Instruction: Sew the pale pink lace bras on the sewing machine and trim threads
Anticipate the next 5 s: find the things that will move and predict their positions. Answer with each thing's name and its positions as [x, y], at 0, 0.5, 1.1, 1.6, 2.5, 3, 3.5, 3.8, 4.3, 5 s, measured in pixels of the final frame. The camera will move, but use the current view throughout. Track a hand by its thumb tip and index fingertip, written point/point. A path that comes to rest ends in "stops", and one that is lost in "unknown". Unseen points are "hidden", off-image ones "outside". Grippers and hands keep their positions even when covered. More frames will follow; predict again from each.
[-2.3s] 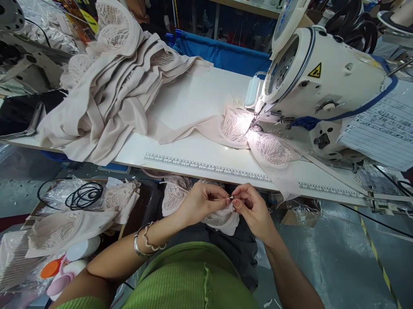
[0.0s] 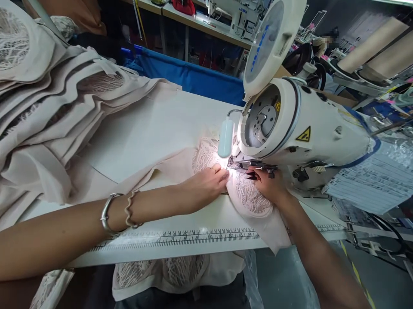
pale pink lace bra: [232, 185] [231, 182] [228, 179] [228, 179] [230, 186] [226, 187] [222, 186] [224, 191] [213, 182] [206, 165]
black thread snips: [254, 176] [246, 185] [242, 185] [241, 182] [243, 181] [240, 185] [238, 185] [245, 186] [241, 189] [243, 189]
left hand: [217, 184]/[219, 189] [218, 181]/[227, 178] [215, 169]/[222, 174] [215, 167]/[219, 173] [222, 191]/[229, 176] [217, 180]/[228, 172] [218, 169]/[226, 174] [227, 189]/[226, 190] [223, 174]/[224, 178] [225, 198]/[231, 180]
right hand: [253, 174]/[247, 171] [253, 181]/[231, 172] [249, 182]/[230, 171] [246, 182]/[238, 181] [246, 177]/[239, 174] [249, 180]/[230, 171] [244, 181]/[229, 171] [247, 183]/[232, 177] [248, 180]/[230, 181] [246, 179]/[229, 178]

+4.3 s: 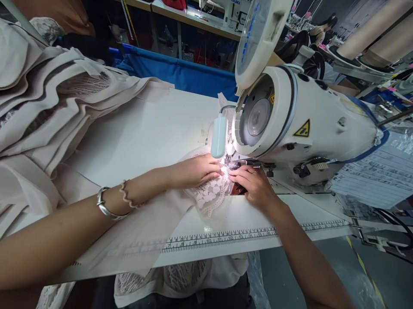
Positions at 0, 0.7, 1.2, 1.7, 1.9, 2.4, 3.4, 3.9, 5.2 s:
pale pink lace bra: [208, 185] [200, 167] [201, 162] [198, 160] [197, 158] [197, 155] [195, 151] [192, 140] hidden
black thread snips: [240, 189] [242, 189] [243, 190] [244, 193] [242, 192] [242, 192] [245, 188] [245, 188] outside
left hand: [220, 174]/[221, 178] [223, 199]/[229, 180] [223, 188]/[221, 180] [218, 178]/[216, 182] [220, 181]/[221, 176] [220, 179]/[222, 180] [212, 171]/[225, 176] [212, 163]/[222, 167] [123, 199]/[134, 189]
right hand: [246, 179]/[228, 181] [245, 179]/[227, 178] [243, 179]/[226, 177] [242, 179]/[227, 179] [242, 179]/[227, 178] [243, 179]/[227, 180] [247, 180]/[228, 173] [247, 180]/[229, 173] outside

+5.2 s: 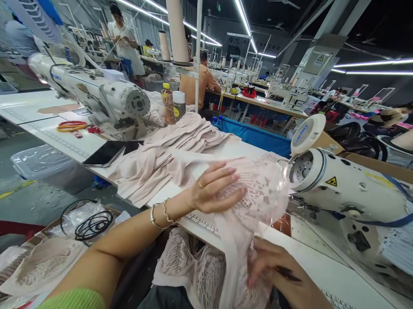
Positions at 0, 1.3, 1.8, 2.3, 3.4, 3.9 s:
pale pink lace bra: [248, 219] [252, 246] [248, 242] [255, 240] [270, 245] [271, 243]
black thread snips: [287, 274] [260, 232] [256, 244] [267, 251] [280, 217] [274, 217]
left hand: [230, 184]/[237, 181] [249, 234]/[233, 245] [253, 203]/[248, 211] [237, 194]/[242, 193] [270, 226]/[267, 212] [269, 222]/[268, 213]
right hand: [259, 260]/[252, 287] [251, 226]/[253, 240] [250, 241]/[254, 253] [270, 253]/[266, 260] [276, 214]/[277, 218] [277, 210]/[271, 209]

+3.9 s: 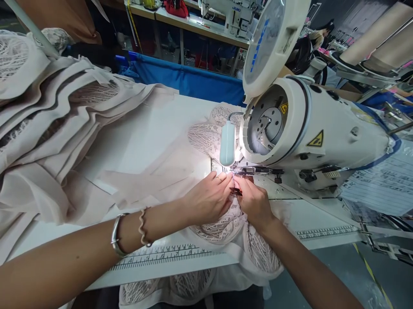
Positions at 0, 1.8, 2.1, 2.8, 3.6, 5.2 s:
pale pink lace bra: [239, 223] [238, 216] [235, 222] [236, 204] [237, 199] [237, 193]
black thread snips: [237, 191] [244, 186] [247, 223] [245, 193] hidden [250, 194]
right hand: [239, 183]/[232, 182] [245, 185]/[238, 185] [245, 209]/[247, 221] [251, 194]/[233, 175] unknown

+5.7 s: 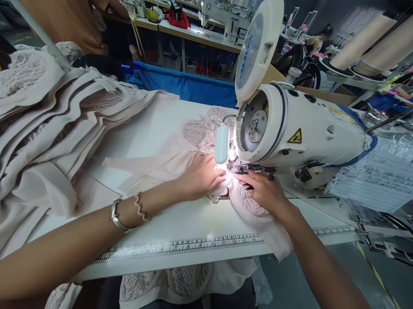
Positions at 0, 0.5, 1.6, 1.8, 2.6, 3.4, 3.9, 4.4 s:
pale pink lace bra: [197, 133] hidden hidden outside outside outside outside outside
black thread snips: [247, 186] [224, 234] [206, 195] [214, 224] outside outside outside outside
right hand: [251, 182]/[237, 174] [212, 224]/[206, 233] [187, 182]/[177, 207] [182, 253]/[185, 263] outside outside outside outside

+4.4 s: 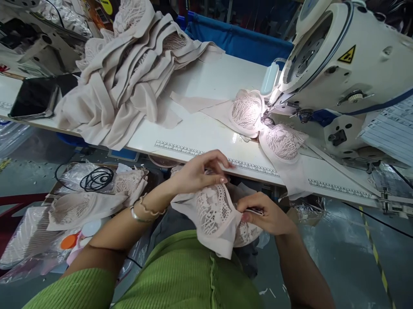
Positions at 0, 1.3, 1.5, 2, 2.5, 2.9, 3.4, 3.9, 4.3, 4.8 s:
pale pink lace bra: [221, 219] [226, 198] [227, 198] [229, 198] [232, 207] [234, 205] [236, 211] stops
black thread snips: [257, 211] [274, 209] [277, 203] [282, 203] [260, 203] [267, 201] [260, 203] [256, 197] [252, 192] [248, 185]
left hand: [231, 181]/[223, 178] [211, 180]/[210, 181] [208, 179]/[208, 180] [211, 185]/[208, 184] [238, 200]/[227, 207] [234, 197]/[226, 203] [244, 204]/[240, 200] [244, 195]/[240, 203] [245, 195]/[237, 205] [245, 195]/[237, 198]
right hand: [237, 216]/[239, 225] [260, 198]/[264, 206] [259, 194]/[262, 195] [264, 197]/[267, 204] [237, 206]/[245, 200] [250, 196]/[252, 202] [244, 198]/[250, 195] [260, 189]/[248, 199] [242, 192]/[241, 193] [249, 186]/[242, 194]

